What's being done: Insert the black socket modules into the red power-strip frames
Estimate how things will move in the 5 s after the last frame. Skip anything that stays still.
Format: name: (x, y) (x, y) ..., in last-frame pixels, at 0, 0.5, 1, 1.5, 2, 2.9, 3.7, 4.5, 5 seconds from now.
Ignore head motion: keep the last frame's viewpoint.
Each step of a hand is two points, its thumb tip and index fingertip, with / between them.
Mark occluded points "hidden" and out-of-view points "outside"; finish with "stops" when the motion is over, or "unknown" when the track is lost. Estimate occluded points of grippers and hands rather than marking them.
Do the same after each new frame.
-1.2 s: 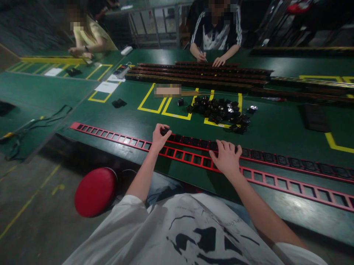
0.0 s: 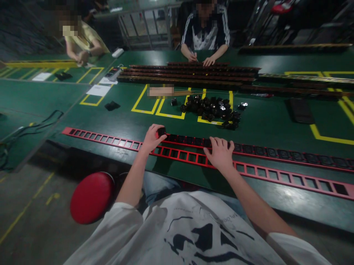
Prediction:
red power-strip frame with black sockets: (256, 152) (256, 152) (256, 152) (256, 152) (256, 152) (259, 153) (264, 151) (269, 152) (265, 153)
black socket module: (161, 132) (164, 136) (165, 136) (165, 138) (165, 137) (165, 138) (163, 135) (159, 135) (148, 134)
left hand: (164, 136)/(164, 128) (165, 140)/(168, 133) (165, 141)/(168, 135) (166, 141)/(169, 136) (166, 141)/(167, 136) (165, 141)/(167, 133) (197, 146)/(201, 137) stops
right hand: (206, 147)/(210, 138) (206, 147)/(210, 138) (206, 147)/(210, 138) (206, 147)/(210, 138) (206, 147)/(210, 138) (207, 149)/(210, 141) (210, 148)/(209, 135) (246, 154)/(247, 144) (232, 151)/(232, 142)

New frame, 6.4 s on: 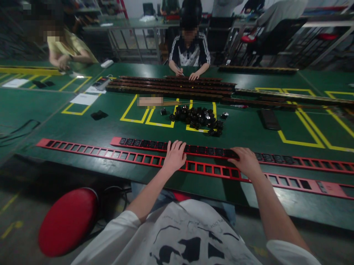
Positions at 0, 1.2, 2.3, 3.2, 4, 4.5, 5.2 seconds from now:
red power-strip frame with black sockets: (235, 154) (219, 152) (218, 153) (209, 153) (207, 152) (204, 152) (198, 151)
black socket module: (123, 141) (99, 138) (95, 138) (83, 137) (77, 135) (74, 136) (70, 134)
right hand: (230, 157)/(230, 150) (198, 152)/(199, 147) (217, 157)/(217, 149) (202, 155)/(202, 148) (213, 157)/(213, 149) (208, 158)/(208, 149) (200, 156)/(199, 148)

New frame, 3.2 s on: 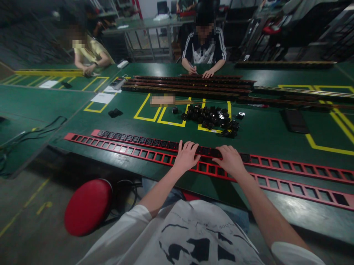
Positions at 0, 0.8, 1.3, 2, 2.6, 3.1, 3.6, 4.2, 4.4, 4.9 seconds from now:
red power-strip frame with black sockets: (221, 155) (219, 154) (216, 154) (209, 153) (203, 150) (200, 150) (203, 150) stops
empty red power-strip frame: (195, 166) (195, 166) (195, 166) (195, 166) (195, 166) (195, 166) (199, 168) (197, 167) (193, 166) (184, 165)
black socket module: (102, 133) (97, 132) (95, 132) (91, 131) (84, 128) stops
left hand: (199, 155)/(199, 145) (198, 155)/(198, 146) (198, 155)/(198, 146) (198, 155)/(198, 146) (199, 154)/(198, 145) (196, 153)/(197, 144) (211, 178)/(204, 162) (197, 172)/(191, 160) (189, 170)/(185, 158) (177, 168)/(174, 157)
right hand: (214, 157)/(214, 149) (225, 160)/(226, 151) (220, 160)/(221, 151) (212, 158)/(211, 149) (205, 155)/(204, 148) (203, 154)/(200, 146) (224, 157)/(227, 150) stops

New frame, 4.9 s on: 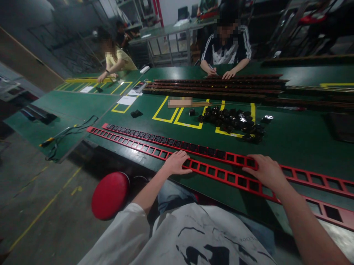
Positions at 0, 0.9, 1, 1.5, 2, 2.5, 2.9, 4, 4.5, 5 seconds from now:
red power-strip frame with black sockets: (221, 155) (221, 156) (221, 156) (221, 155) (214, 150) (204, 148) (203, 147) (199, 148) stops
empty red power-strip frame: (200, 168) (196, 170) (195, 170) (192, 168) stops
black socket module: (111, 127) (111, 127) (111, 127) (110, 126) (111, 123) (110, 122) (111, 122) (123, 113) (109, 121) (109, 121)
left hand: (192, 171)/(189, 159) (188, 173)/(184, 163) (188, 170)/(184, 162) (186, 157)/(186, 153) (186, 156)/(183, 149) (185, 156)/(184, 150) (184, 156)/(184, 151) (205, 152)/(207, 146) stops
right hand: (243, 164)/(247, 157) (245, 166)/(247, 157) (247, 167)/(248, 157) (251, 167)/(254, 158) (242, 162)/(245, 153) (231, 158)/(232, 151) (262, 167)/(263, 158) (259, 168)/(256, 160) (243, 145)/(243, 139) (227, 134)/(227, 127)

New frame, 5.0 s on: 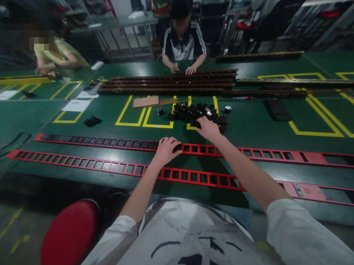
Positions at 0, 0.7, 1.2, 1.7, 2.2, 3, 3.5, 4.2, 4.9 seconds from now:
black socket module: hidden hidden hidden (195, 140) (189, 144) (191, 149) stops
left hand: (181, 151)/(181, 145) (181, 151)/(181, 144) (182, 152)/(181, 144) (183, 148)/(183, 141) (185, 144)/(190, 138) (186, 151)/(188, 145) (185, 151)/(186, 146) (186, 150)/(187, 146) (186, 151)/(184, 148)
right hand: (198, 129)/(197, 122) (171, 120)/(168, 116) (212, 135)/(211, 130) (194, 145)/(191, 138) (194, 147)/(192, 143) (191, 151)/(189, 148) (191, 150)/(188, 147) (190, 150)/(188, 147) (189, 153)/(186, 151)

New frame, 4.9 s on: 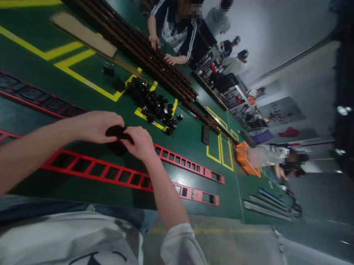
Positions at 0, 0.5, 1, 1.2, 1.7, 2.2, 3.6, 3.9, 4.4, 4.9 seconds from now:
black socket module: (150, 115) (150, 115) (150, 115) (150, 115) (150, 115) (150, 115) (152, 125) (148, 134) (140, 136) (136, 136)
left hand: (118, 134)/(119, 129) (115, 133)/(120, 129) (116, 134)/(121, 128) (117, 134)/(121, 129) (116, 133)/(121, 128) (117, 134)/(122, 128) stops
right hand: (121, 138)/(120, 134) (122, 137)/(121, 132) (122, 137)/(121, 132) (122, 137)/(120, 132) (121, 137)/(121, 134) (125, 134)/(125, 133) (149, 130)/(151, 117) (143, 139)/(146, 128) (132, 138)/(138, 133) (128, 140)/(132, 132)

